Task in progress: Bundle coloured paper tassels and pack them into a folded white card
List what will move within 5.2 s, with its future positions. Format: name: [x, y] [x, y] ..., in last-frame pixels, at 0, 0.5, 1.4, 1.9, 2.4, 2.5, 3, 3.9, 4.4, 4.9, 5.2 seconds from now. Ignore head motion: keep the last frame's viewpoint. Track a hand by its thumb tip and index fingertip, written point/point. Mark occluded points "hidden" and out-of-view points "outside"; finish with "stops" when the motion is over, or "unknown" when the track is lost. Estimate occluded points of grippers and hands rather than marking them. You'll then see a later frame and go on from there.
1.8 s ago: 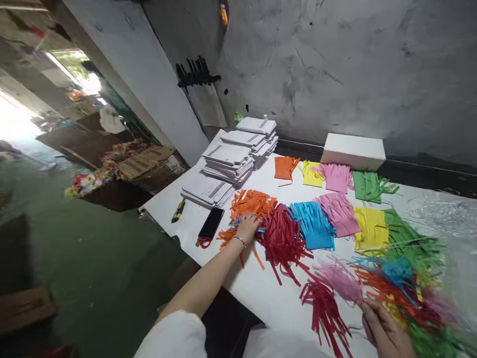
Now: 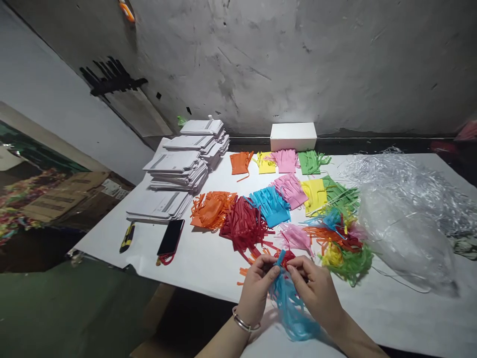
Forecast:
multicoloured tassel garland on white string: [337, 247] [337, 247] [337, 247] [330, 245] [329, 247] [323, 242] [326, 243] stops
blue paper tassel: [291, 303] [280, 284] [280, 278] [290, 275] [356, 217] [346, 222] [291, 254] [300, 293] [294, 295] [294, 295] [289, 282]
orange paper tassel: [250, 266] [250, 266] [250, 266] [250, 266] [263, 272] [267, 265] [268, 274] [271, 293] [270, 289] stops
left hand: [281, 267]/[277, 264] [278, 267]/[274, 269] [278, 275]/[279, 279] [293, 286]/[302, 288] [276, 281]/[276, 279] [273, 269]/[275, 271] [271, 272]/[271, 269] [280, 267]/[283, 272] [277, 267]/[279, 270] [282, 276]/[286, 276] [273, 279]/[281, 282]
right hand: [289, 268]/[286, 273] [287, 270]/[284, 274] [288, 261]/[285, 256] [305, 245]/[305, 254] [357, 231]/[363, 236] [330, 239]/[333, 240] [289, 268]/[283, 266] [292, 263]/[287, 255] [287, 272]/[287, 281] [282, 267]/[280, 266] [306, 243]/[300, 246]

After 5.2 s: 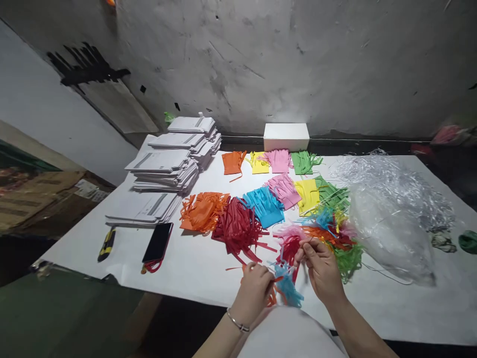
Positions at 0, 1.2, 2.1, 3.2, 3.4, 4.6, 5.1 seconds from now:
multicoloured tassel garland on white string: [326, 244] [293, 253] [290, 249] [291, 250] [293, 251] [291, 248] [279, 257]
blue paper tassel: [288, 285] [274, 267] [270, 266] [269, 258] [273, 268] [268, 265] [262, 284]
orange paper tassel: [270, 292] [272, 264] [264, 258] [264, 260] [268, 260] [261, 259] [242, 260]
left hand: [270, 282]/[278, 284] [327, 297]/[330, 261] [252, 252]/[249, 252] [293, 257]/[288, 243] [323, 279]/[322, 263] [299, 281]/[310, 270] [267, 239]/[265, 243]
right hand: [303, 244]/[297, 247] [396, 258]/[383, 256] [351, 245]/[352, 248] [357, 262]/[353, 266] [317, 278]/[313, 280] [328, 243]/[327, 255] unknown

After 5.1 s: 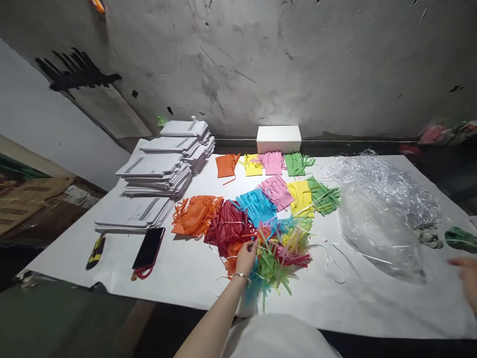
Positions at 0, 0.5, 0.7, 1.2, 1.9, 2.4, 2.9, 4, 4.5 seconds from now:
multicoloured tassel garland on white string: [270, 259] [273, 256] [267, 247] [277, 246] [268, 247] [291, 243] [286, 250] [291, 263] [288, 238]
blue paper tassel: [253, 286] [252, 274] [244, 261] [250, 253] [238, 261] [268, 247] hidden hidden hidden
orange paper tassel: [232, 263] [238, 274] [234, 254] [241, 236] [226, 246] [260, 239] hidden hidden hidden

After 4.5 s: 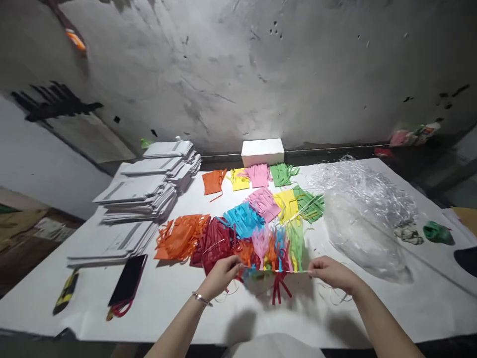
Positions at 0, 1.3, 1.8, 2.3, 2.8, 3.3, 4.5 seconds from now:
multicoloured tassel garland on white string: [272, 254] [276, 291] [259, 306] [276, 308] [245, 292] [265, 305] [271, 299]
left hand: [244, 262]/[243, 269] [279, 280]/[281, 279] [259, 294]/[254, 282] [271, 288]/[275, 295] [270, 274]/[270, 281] [263, 287]/[266, 284] [271, 308]/[261, 249]
right hand: [305, 265]/[311, 272] [286, 237]/[292, 250] [287, 285]/[314, 291] [293, 262]/[313, 278] [299, 281]/[294, 260] [272, 284]/[273, 269] [263, 293]/[265, 289]

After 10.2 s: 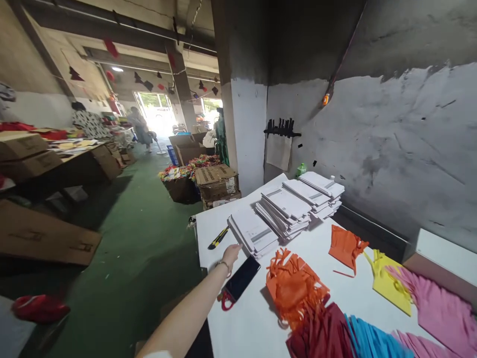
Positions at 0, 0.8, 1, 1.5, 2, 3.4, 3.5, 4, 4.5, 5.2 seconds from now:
stack of flat white cards: [253, 232] [252, 217] [240, 221] [249, 285] [269, 297] [262, 315] [263, 314] [266, 318] stops
single white printed card: hidden hidden hidden hidden hidden [259, 332] outside outside hidden hidden
large pile of orange tassels: [295, 286] [295, 286] [295, 286] [316, 274] [329, 279] stops
left hand: [243, 242]/[243, 243] [247, 207]/[247, 209] [235, 207]/[235, 207] [240, 277]/[243, 270] [263, 278]/[263, 270] [231, 306]/[239, 324] [233, 312]/[241, 326] outside unknown

